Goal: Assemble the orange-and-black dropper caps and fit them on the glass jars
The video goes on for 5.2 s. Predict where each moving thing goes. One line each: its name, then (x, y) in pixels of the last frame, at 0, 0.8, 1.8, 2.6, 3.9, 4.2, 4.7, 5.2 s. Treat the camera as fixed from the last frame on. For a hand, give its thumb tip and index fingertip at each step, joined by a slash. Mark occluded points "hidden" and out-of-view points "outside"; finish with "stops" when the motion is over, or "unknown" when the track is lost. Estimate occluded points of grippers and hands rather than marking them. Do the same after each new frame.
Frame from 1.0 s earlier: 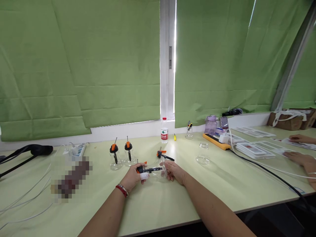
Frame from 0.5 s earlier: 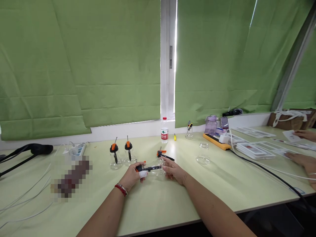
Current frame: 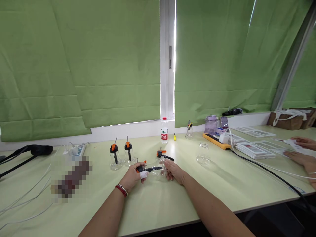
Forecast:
clear glass jar: (156, 170) (156, 171) (155, 170) (156, 171) (156, 170) (155, 170) (149, 169) (144, 161)
orange-and-black dropper cap: (141, 169) (141, 169) (141, 169) (141, 169) (141, 169) (141, 169) (148, 155) (142, 148)
left hand: (150, 172)/(147, 165) (150, 174)/(148, 166) (150, 173)/(148, 165) (149, 174)/(147, 165) (150, 173)/(148, 164) (150, 173)/(145, 159) (151, 172)/(147, 161) (143, 165)/(140, 156)
right hand: (164, 161)/(160, 162) (164, 160)/(159, 164) (163, 168)/(160, 157) (163, 162)/(159, 163) (163, 163)/(159, 159) (164, 164)/(160, 158) (156, 175)/(153, 163) (161, 169)/(159, 161)

